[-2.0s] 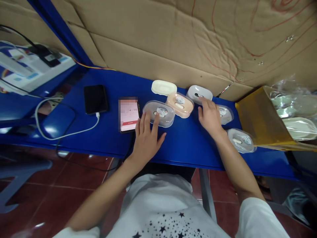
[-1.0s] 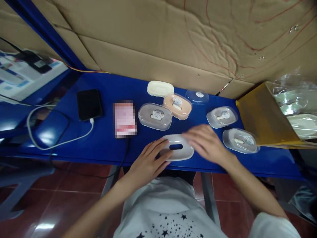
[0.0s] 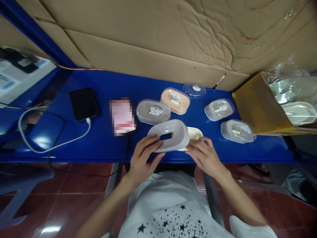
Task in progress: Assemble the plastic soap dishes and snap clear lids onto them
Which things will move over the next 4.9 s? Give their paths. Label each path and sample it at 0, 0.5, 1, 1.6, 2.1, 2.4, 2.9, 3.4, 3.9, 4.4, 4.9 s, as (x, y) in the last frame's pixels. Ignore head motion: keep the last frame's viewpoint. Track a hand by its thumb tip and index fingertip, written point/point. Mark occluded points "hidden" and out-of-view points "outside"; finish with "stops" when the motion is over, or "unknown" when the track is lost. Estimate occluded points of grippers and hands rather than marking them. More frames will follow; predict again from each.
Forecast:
gray slotted soap dish: (168, 136) (180, 144) (176, 141) (175, 144) (174, 142) (173, 140) (172, 146) (170, 147) (173, 144) (177, 144) (173, 146)
clear lid with sticker: (194, 90) (194, 90) (194, 90) (192, 93) (195, 97) (194, 103) (174, 146) stops
left hand: (162, 152)/(163, 144) (175, 158)/(175, 152) (174, 157)/(174, 150) (172, 158)/(173, 153) (167, 158)/(165, 135) (168, 160)/(153, 130) (167, 165)/(162, 132) (168, 161)/(169, 134) (159, 184)/(161, 178) (159, 165)/(165, 156) (203, 213)/(203, 217)
right hand: (189, 152)/(178, 146) (189, 154)/(184, 140) (187, 148)/(180, 137) (192, 104)/(192, 90) (191, 105)/(195, 90) (191, 123)/(198, 94) (178, 163)/(175, 146) (177, 162)/(174, 146) (177, 161)/(175, 142) stops

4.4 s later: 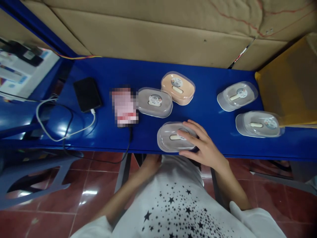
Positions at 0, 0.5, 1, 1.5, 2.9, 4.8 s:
gray slotted soap dish: (176, 138) (176, 137) (176, 137) (176, 137) (175, 137) (200, 113)
clear lid with sticker: (177, 136) (177, 137) (177, 136) (177, 136) (176, 136) (202, 111)
left hand: (164, 155)/(170, 146) (207, 204)/(207, 207) (179, 190)/(180, 190) (177, 186)/(179, 186) (174, 154)/(169, 134) (154, 171)/(164, 165)
right hand: (180, 152)/(177, 132) (181, 152)/(177, 133) (180, 152)/(177, 133) (181, 151)/(177, 134) (181, 153)/(173, 139) (197, 172)/(192, 164)

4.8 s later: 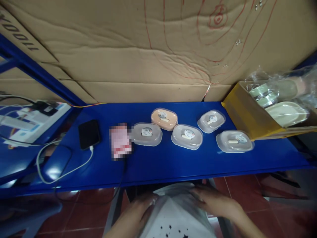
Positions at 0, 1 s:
gray slotted soap dish: (187, 137) (186, 128)
clear lid with sticker: (188, 136) (187, 127)
gray slotted soap dish: (147, 134) (139, 118)
clear lid with sticker: (147, 133) (140, 117)
left hand: (150, 208)/(160, 198) (135, 125)/(137, 115)
right hand: (193, 200)/(187, 191) (182, 121)/(182, 115)

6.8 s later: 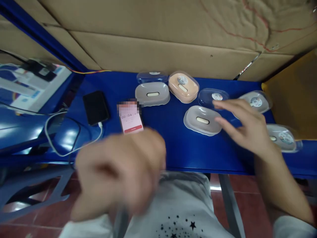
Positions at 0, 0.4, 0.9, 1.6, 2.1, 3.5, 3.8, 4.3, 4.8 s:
gray slotted soap dish: (153, 94) (152, 92) (168, 116) (166, 119) (169, 118) (168, 118) (167, 118) (168, 120) (165, 116)
peach slotted soap dish: (184, 87) (184, 87) (184, 87) (184, 87) (175, 92) (178, 98) (178, 97) (210, 83) (222, 83)
clear lid with sticker: (184, 84) (184, 84) (184, 84) (186, 83) hidden (190, 81) stops
right hand: (217, 119)/(210, 104) (208, 119)/(206, 118) (213, 108)/(211, 97) (182, 92)/(182, 76) (175, 93)/(174, 84) (176, 106)/(175, 102) (183, 108)/(175, 102) (214, 92)/(208, 88) (274, 110)/(257, 93)

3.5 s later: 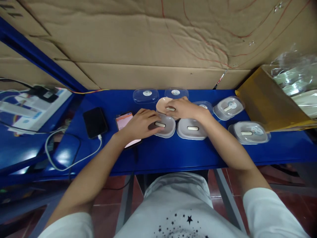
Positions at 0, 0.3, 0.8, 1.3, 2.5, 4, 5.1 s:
gray slotted soap dish: (192, 128) (192, 128) (192, 128) (192, 128) (202, 115) (170, 101) (170, 101)
peach slotted soap dish: (168, 107) (169, 107) (194, 93) (204, 92) stops
gray slotted soap dish: (228, 108) (228, 108) (228, 108) (228, 108) (230, 107) (219, 104) (219, 104)
clear lid with sticker: (230, 106) (230, 106) (230, 106) (229, 106) (226, 94) stops
gray slotted soap dish: (249, 133) (249, 133) (249, 133) (249, 133) (249, 133) (225, 144) (217, 130)
left hand: (163, 128)/(161, 123) (162, 126)/(159, 122) (161, 122)/(161, 121) (148, 124)/(141, 133) (201, 128)/(204, 124) (154, 117)/(157, 115) (164, 136)/(165, 128)
right hand: (168, 114)/(166, 111) (173, 115)/(167, 111) (198, 100)/(192, 97) (246, 110)/(232, 98) (226, 112)/(222, 106) (227, 144)/(223, 134) (215, 139)/(213, 129)

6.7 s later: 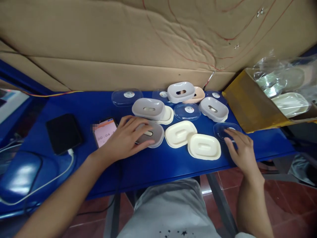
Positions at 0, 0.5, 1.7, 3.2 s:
gray slotted soap dish: (148, 134) (151, 132) (156, 136) (188, 110)
cream soap dish base: (204, 147) (205, 144) (200, 126) (200, 126)
left hand: (152, 140)/(152, 131) (154, 145)/(161, 133) (156, 147)/(158, 135) (147, 148)/(151, 128)
right hand: (225, 139)/(223, 130) (200, 158)/(195, 148) (164, 149)/(157, 139) (161, 123)/(156, 118)

